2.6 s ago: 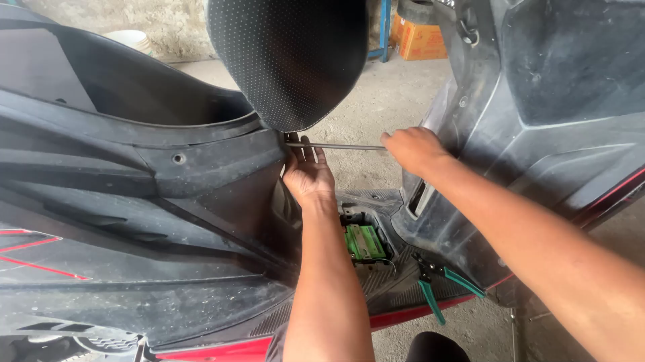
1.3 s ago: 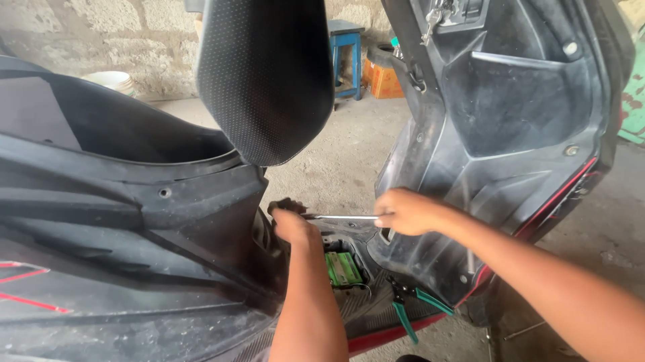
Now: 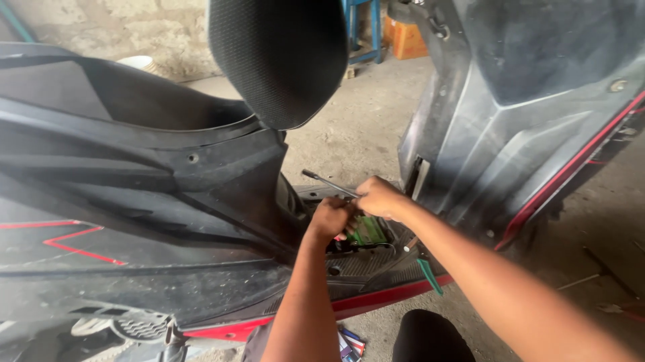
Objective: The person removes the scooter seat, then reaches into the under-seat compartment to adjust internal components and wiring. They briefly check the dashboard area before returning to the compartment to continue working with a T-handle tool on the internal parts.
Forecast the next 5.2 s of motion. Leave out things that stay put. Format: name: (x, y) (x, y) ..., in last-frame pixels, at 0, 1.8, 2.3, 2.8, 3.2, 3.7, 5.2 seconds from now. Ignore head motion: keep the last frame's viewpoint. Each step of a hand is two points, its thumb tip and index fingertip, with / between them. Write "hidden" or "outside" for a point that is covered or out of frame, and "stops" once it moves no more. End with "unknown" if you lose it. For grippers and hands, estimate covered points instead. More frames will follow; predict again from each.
metal T-handle socket wrench: (351, 194) hidden hidden (446, 355) stops
black scooter seat with attached storage bin: (279, 58) (279, 58) (289, 50) (297, 43) (280, 15) (305, 23) (300, 38)
left hand: (355, 202)/(358, 214) (345, 185)/(344, 179) outside/(197, 14) outside (110, 14)/(105, 35) outside (27, 129)/(23, 165)
right hand: (357, 202)/(357, 207) (369, 169)/(370, 142) unknown

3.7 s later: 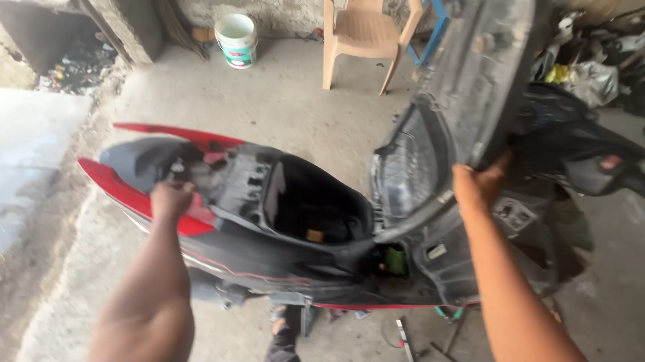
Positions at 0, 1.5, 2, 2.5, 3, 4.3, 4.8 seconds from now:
black scooter seat with attached storage bin: (428, 151) (407, 117) (428, 154) (509, 294) outside outside outside
left hand: (192, 185)/(187, 185) (224, 156)/(210, 171) (236, 157)/(214, 169) (319, 206)/(299, 207) (413, 286)/(389, 268) outside outside

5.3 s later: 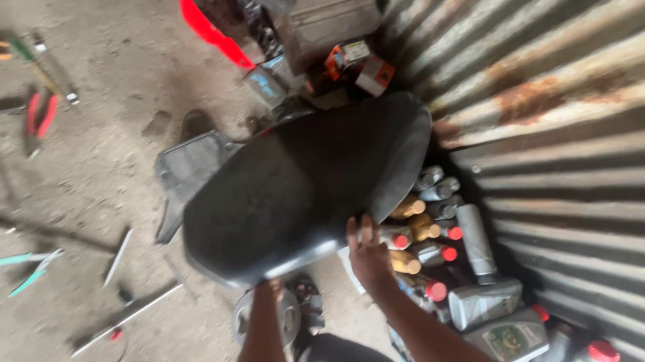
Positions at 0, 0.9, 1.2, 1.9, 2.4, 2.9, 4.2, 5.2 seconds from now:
black scooter seat with attached storage bin: (302, 189) (312, 176) (305, 177) stops
left hand: (242, 249)/(245, 243) (281, 246)/(245, 223) (280, 252)/(257, 225) outside unknown
right hand: (363, 249)/(357, 216) (326, 264)/(328, 224) (328, 270)/(329, 254) outside unknown

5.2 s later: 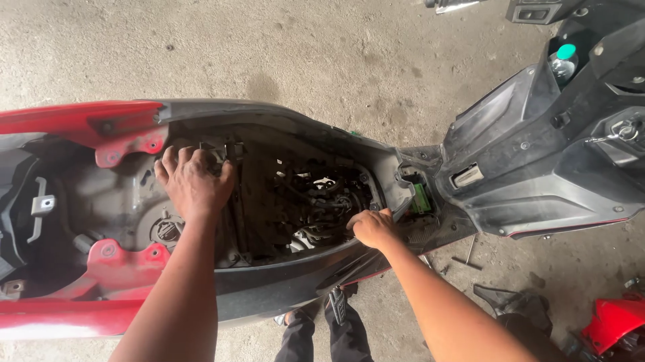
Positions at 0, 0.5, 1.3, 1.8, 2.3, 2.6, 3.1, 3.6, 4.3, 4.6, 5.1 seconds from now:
dusty black rubber flap: (264, 204) (264, 204) (264, 204) (264, 204) (264, 204) (264, 204) (264, 204) (271, 206) (307, 200) (318, 207) (291, 209)
left hand: (228, 165)/(212, 164) (229, 169)/(213, 168) (235, 161)/(220, 163) (235, 162)/(219, 159) (233, 164)/(220, 164) (234, 160)/(221, 161) (238, 160)/(226, 158) (240, 159)/(227, 160) (243, 159)/(229, 157) (243, 161)/(230, 156) (241, 163)/(225, 163)
right hand: (362, 226)/(348, 228) (360, 227)/(352, 231) (351, 211)/(349, 211) (355, 213)/(354, 204) (345, 207)/(345, 207) (351, 203)/(350, 202) (309, 219)/(310, 217) (297, 235)/(297, 233) (286, 184)/(290, 189) (301, 193)/(303, 198) (317, 221)/(327, 211)

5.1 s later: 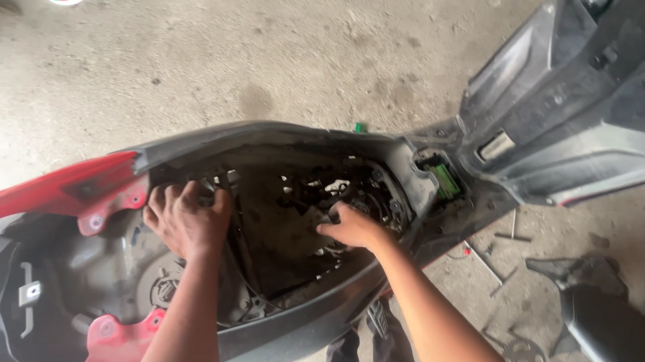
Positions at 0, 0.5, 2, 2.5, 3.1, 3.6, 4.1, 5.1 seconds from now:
dusty black rubber flap: (280, 236) (266, 245) (284, 247) (284, 247) (290, 249) (286, 248) (283, 248) (248, 220)
left hand: (220, 193)/(205, 198) (215, 196)/(199, 196) (228, 207)/(215, 210) (225, 208)/(211, 210) (226, 209)/(212, 210) (228, 207)/(213, 208) (226, 206)/(211, 207) (251, 243)/(235, 250)
right hand: (323, 232)/(334, 216) (287, 248)/(286, 238) (378, 231)/(375, 224) (335, 236)/(332, 227) (330, 241)/(321, 234) (290, 220)/(291, 223) (309, 236)/(309, 232) (309, 207)/(328, 216)

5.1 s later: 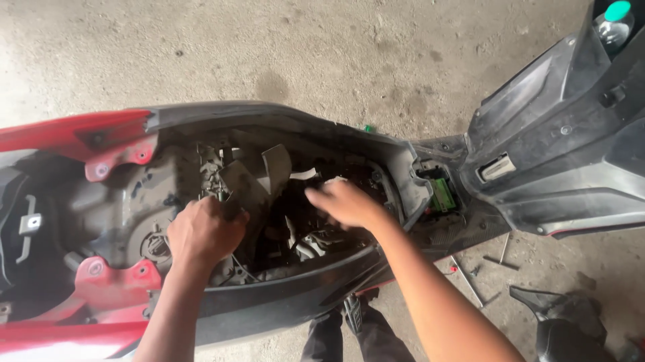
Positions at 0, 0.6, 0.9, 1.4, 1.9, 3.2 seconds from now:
dusty black rubber flap: (249, 193) (250, 197) (255, 185) (246, 186) (246, 181) (263, 200)
left hand: (247, 215)/(230, 220) (239, 213)/(210, 213) (276, 222)/(262, 227) (290, 216)/(289, 217) (281, 202)/(305, 180) (320, 239)/(318, 239)
right hand: (308, 195)/(324, 209) (277, 198)/(295, 213) (271, 187)/(301, 197) (305, 196)/(301, 185) (348, 222)/(350, 213) (355, 216)/(357, 219)

